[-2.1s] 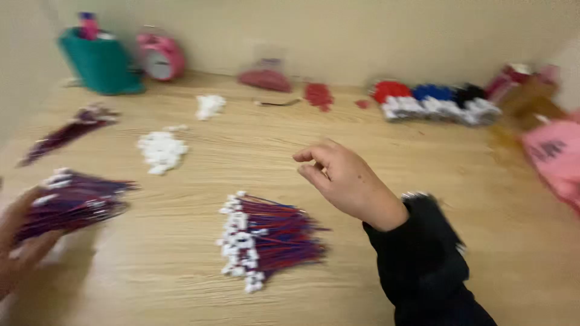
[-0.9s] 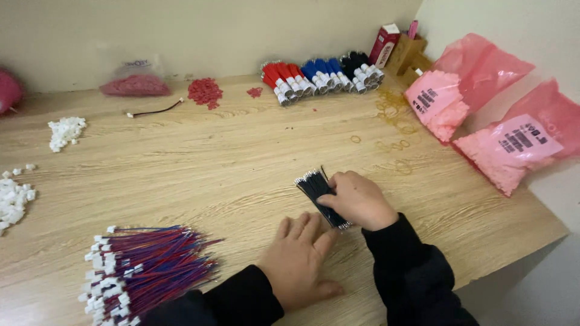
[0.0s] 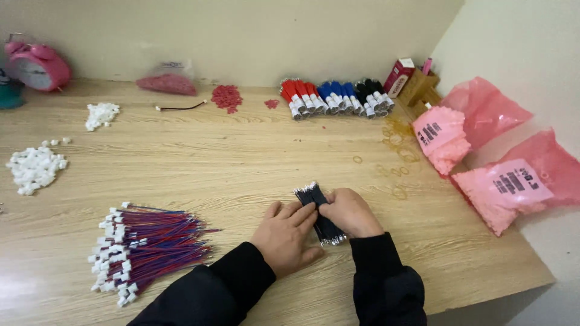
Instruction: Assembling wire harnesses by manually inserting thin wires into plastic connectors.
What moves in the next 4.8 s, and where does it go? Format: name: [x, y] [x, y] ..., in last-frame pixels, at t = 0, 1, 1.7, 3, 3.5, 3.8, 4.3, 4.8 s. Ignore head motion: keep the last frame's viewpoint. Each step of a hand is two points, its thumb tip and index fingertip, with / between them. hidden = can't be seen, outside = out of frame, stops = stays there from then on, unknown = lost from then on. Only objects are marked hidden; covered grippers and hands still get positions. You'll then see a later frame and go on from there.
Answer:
bunch of black wires: [321, 215] [326, 213] [353, 203] [158, 157] [131, 157] [127, 161] [133, 145] [141, 151]
left hand: [323, 253]/[318, 212] [324, 250]/[321, 211] [326, 252]/[329, 205] [117, 147]/[135, 137] [136, 198]/[141, 191] [150, 203]/[147, 201] [140, 168]/[145, 162] [149, 171]/[153, 165]
right hand: [325, 211]/[326, 218] [320, 209]/[323, 210] [350, 200]/[351, 200] [186, 158]/[187, 170] [151, 171]/[156, 174] [144, 172]/[152, 178] [155, 158]/[156, 158] [156, 166]/[162, 167]

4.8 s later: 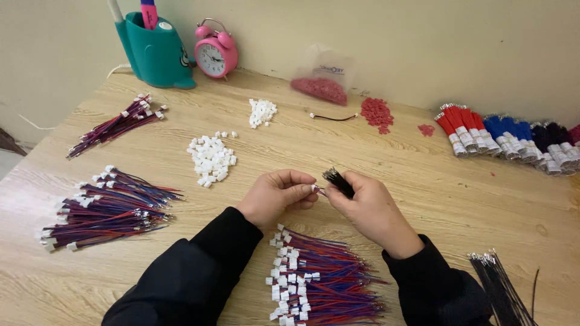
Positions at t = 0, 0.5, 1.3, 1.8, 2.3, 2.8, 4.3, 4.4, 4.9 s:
bunch of black wires: [339, 182] [334, 188] [332, 187] [358, 166] [349, 179] [336, 185] [333, 188] [332, 189] [328, 191]
red and blue wires with white connector: hidden hidden hidden hidden [310, 236] [321, 203] [313, 190] stops
left hand: [310, 189]/[312, 183] [311, 191]/[313, 184] [312, 192]/[314, 185] [289, 195]/[296, 180] [279, 231]/[287, 226] [297, 188]/[302, 182] [303, 190]/[309, 183] [303, 191]/[308, 184] [307, 194]/[311, 190]
right hand: [331, 192]/[332, 192] [325, 191]/[328, 193] [323, 194]/[326, 194] [350, 161]/[345, 177] [342, 178]/[331, 182] [319, 185]/[322, 191] [322, 191]/[328, 190] [322, 193]/[327, 194] [319, 195]/[325, 196]

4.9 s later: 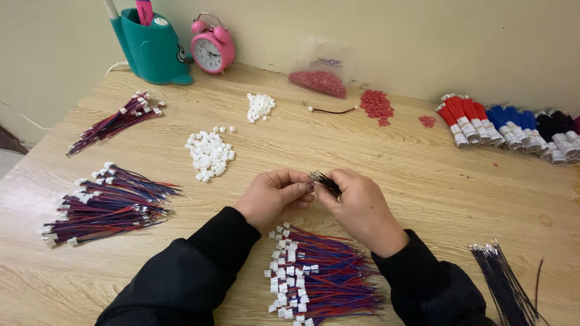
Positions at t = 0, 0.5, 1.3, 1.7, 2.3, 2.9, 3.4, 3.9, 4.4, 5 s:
bunch of black wires: [327, 184] [346, 166] [311, 214] [324, 192] [323, 183] [332, 180] [330, 180] [325, 184] [336, 169] [310, 219]
red and blue wires with white connector: [312, 187] [324, 184] [323, 181] hidden hidden hidden hidden hidden hidden hidden
red and blue wires with white connector: hidden hidden hidden [325, 213] [327, 216] [313, 187] [311, 185] [309, 187] [321, 192] [317, 189]
left hand: [307, 188]/[310, 184] [300, 178]/[304, 172] [293, 182]/[303, 175] [304, 198]/[309, 188] [308, 188]/[310, 185] [300, 178]/[304, 178] [301, 178]/[304, 179] [304, 178]/[306, 180] [299, 171]/[299, 170] [293, 173]/[297, 166]
right hand: [318, 188]/[324, 189] [339, 171]/[336, 172] [297, 220]/[308, 217] [311, 198]/[313, 204] [313, 185]/[311, 187] [320, 186]/[321, 186] [319, 187]/[322, 186] [313, 188]/[319, 189] [330, 178]/[329, 181] [302, 231]/[310, 226]

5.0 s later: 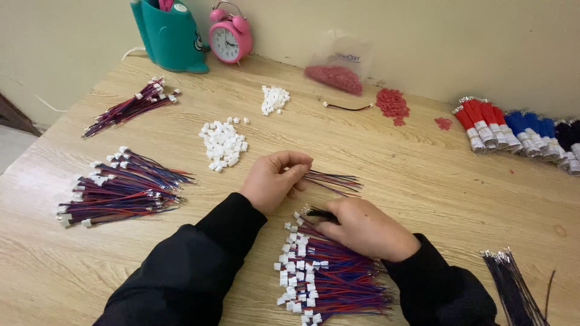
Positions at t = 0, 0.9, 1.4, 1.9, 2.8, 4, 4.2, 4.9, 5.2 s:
bunch of black wires: [321, 215] [339, 179] [349, 173] [347, 174] [340, 179] [321, 213] [339, 190] [338, 182] [346, 175]
red and blue wires with white connector: hidden [345, 214] [336, 194] [325, 183] [323, 181] [332, 187] hidden hidden hidden
left hand: [305, 168]/[309, 161] [324, 185]/[325, 181] [319, 182]/[321, 178] [314, 177]/[319, 176] [318, 178]/[322, 177] [307, 174]/[314, 168] [314, 184]/[323, 176] [323, 184]/[324, 180] [322, 182]/[322, 179]
right hand: [313, 226]/[320, 222] [332, 176]/[330, 185] [337, 178]/[336, 178] [333, 182]/[336, 181] [329, 184]/[330, 183] [308, 225]/[321, 222] [322, 200]/[327, 204] [330, 182]/[328, 189] [331, 174]/[326, 176]

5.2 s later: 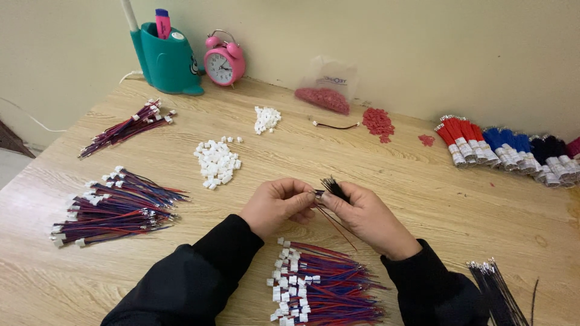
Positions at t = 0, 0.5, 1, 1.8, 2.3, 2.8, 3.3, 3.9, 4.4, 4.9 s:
bunch of black wires: [335, 190] [338, 188] [339, 187] [337, 191] [334, 193] [331, 193] [312, 231] [334, 204] [338, 200] [331, 190]
red and blue wires with white connector: [334, 224] [330, 217] [329, 213] [316, 197] [314, 196] [314, 196] [322, 202] hidden hidden hidden
left hand: [313, 198]/[313, 195] [312, 194]/[312, 193] [311, 194]/[312, 192] [305, 189]/[310, 191] [307, 189]/[311, 190] [308, 190]/[311, 190] [301, 189]/[303, 185] [315, 203]/[319, 193] [312, 200]/[317, 195] [312, 196]/[314, 192]
right hand: [321, 190]/[317, 192] [326, 194]/[325, 190] [325, 191]/[324, 193] [324, 198]/[328, 201] [322, 198]/[327, 202] [322, 195]/[326, 199] [299, 244]/[304, 234] [325, 214]/[324, 214] [321, 208]/[322, 208] [326, 195]/[329, 208]

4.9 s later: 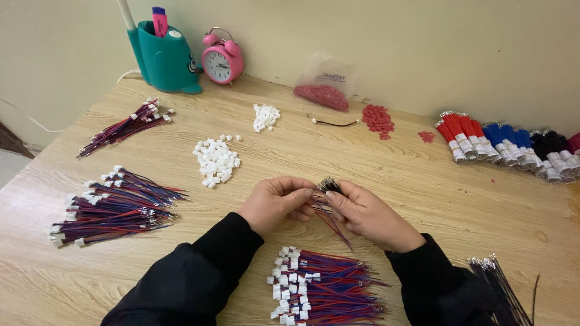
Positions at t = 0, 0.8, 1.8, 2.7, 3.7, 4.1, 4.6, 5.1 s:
bunch of black wires: [331, 187] [338, 186] [334, 191] [333, 191] [347, 174] [332, 190] [330, 193] [335, 188]
red and blue wires with white connector: [332, 223] [330, 219] [321, 207] [322, 212] [319, 222] [331, 230] [314, 198] [326, 204]
left hand: [311, 193]/[313, 189] [310, 193]/[313, 192] [306, 192]/[309, 189] [308, 193]/[311, 190] [301, 186]/[303, 184] [313, 190]/[314, 191] [304, 181]/[310, 183] [302, 184]/[308, 189]
right hand: [326, 192]/[329, 205] [323, 197]/[323, 190] [326, 195]/[327, 200] [322, 193]/[321, 194] [341, 178]/[335, 188] [321, 189]/[321, 198] [316, 197]/[314, 201] [324, 192]/[322, 198]

